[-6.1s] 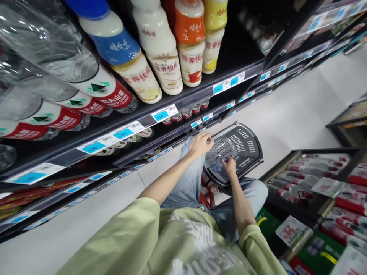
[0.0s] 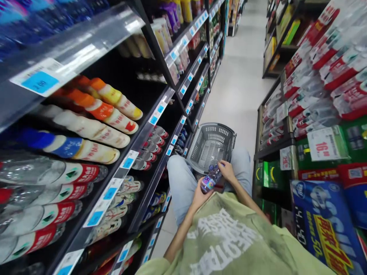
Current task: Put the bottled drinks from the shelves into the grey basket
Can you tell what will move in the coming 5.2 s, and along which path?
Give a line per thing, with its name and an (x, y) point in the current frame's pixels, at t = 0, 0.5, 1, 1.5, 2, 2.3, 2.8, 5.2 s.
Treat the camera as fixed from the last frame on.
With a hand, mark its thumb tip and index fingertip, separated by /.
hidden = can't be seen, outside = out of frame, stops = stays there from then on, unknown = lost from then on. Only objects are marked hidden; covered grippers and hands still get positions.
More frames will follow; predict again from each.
small blue Ganten water bottle: (211, 178) (211, 177) (212, 179) (215, 180) (215, 181) (214, 180) (215, 181) (209, 163)
left hand: (214, 191)/(206, 178) (211, 186)/(207, 183) (214, 189)/(209, 181) (215, 189)/(211, 193) (219, 194)/(211, 179) (216, 192)/(210, 178) (212, 187)/(211, 180) (180, 157)/(179, 156)
right hand: (219, 163)/(220, 168) (216, 164)/(220, 169) (217, 164)/(221, 169) (218, 163)/(223, 169) (220, 163)/(223, 169) (219, 164)/(222, 169) (217, 161)/(223, 167) (211, 162)/(213, 162)

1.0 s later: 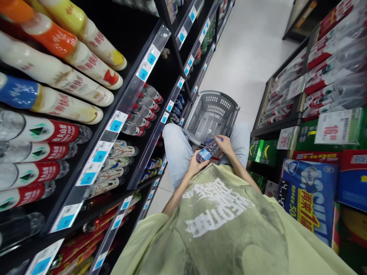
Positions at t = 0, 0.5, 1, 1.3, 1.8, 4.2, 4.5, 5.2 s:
small blue Ganten water bottle: (208, 151) (210, 152) (210, 153) (210, 152) (211, 153) (205, 135) (201, 140) hidden
left hand: (209, 161)/(204, 152) (209, 161)/(205, 164) (212, 165)/(206, 151) (210, 163)/(205, 150) (207, 159)/(206, 151) (175, 126)/(174, 125) (172, 128)/(170, 127) (170, 130)/(168, 128)
right hand: (214, 137)/(218, 143) (216, 136)/(220, 143) (217, 136)/(219, 142) (216, 137)/(219, 143) (215, 134)/(221, 141) (207, 135)/(209, 135) (207, 124)/(208, 124) (71, 2)/(90, 5)

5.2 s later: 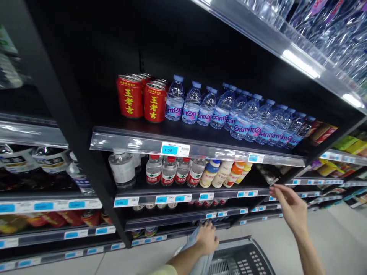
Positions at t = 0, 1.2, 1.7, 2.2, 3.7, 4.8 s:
blue-capped Ganten water bottle: (244, 118) hidden hidden outside outside outside
left hand: (218, 239)/(215, 232) (221, 237)/(219, 233) (223, 238)/(222, 235) (225, 241)/(223, 235) outside outside

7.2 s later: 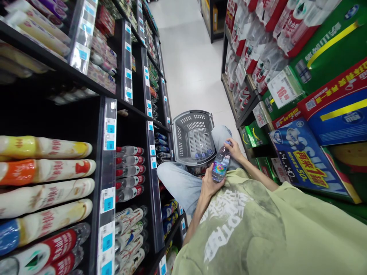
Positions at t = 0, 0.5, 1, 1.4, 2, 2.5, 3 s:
blue-capped Ganten water bottle: (221, 163) (218, 166) (213, 164) (212, 163) (207, 154) (201, 140) (207, 146)
right hand: (223, 143)/(225, 143) (221, 147)/(222, 149) (218, 147)/(223, 150) (213, 155)/(219, 153) (203, 152)/(208, 148) (200, 138)/(201, 135) (207, 143)/(207, 141)

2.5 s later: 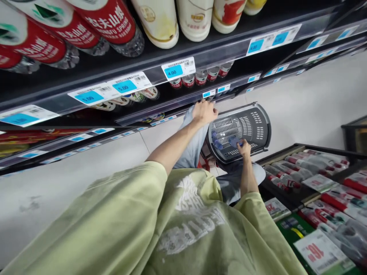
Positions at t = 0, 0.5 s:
blue-capped Ganten water bottle: (234, 142) (224, 145)
right hand: (237, 142)/(239, 142) (229, 145)/(229, 144)

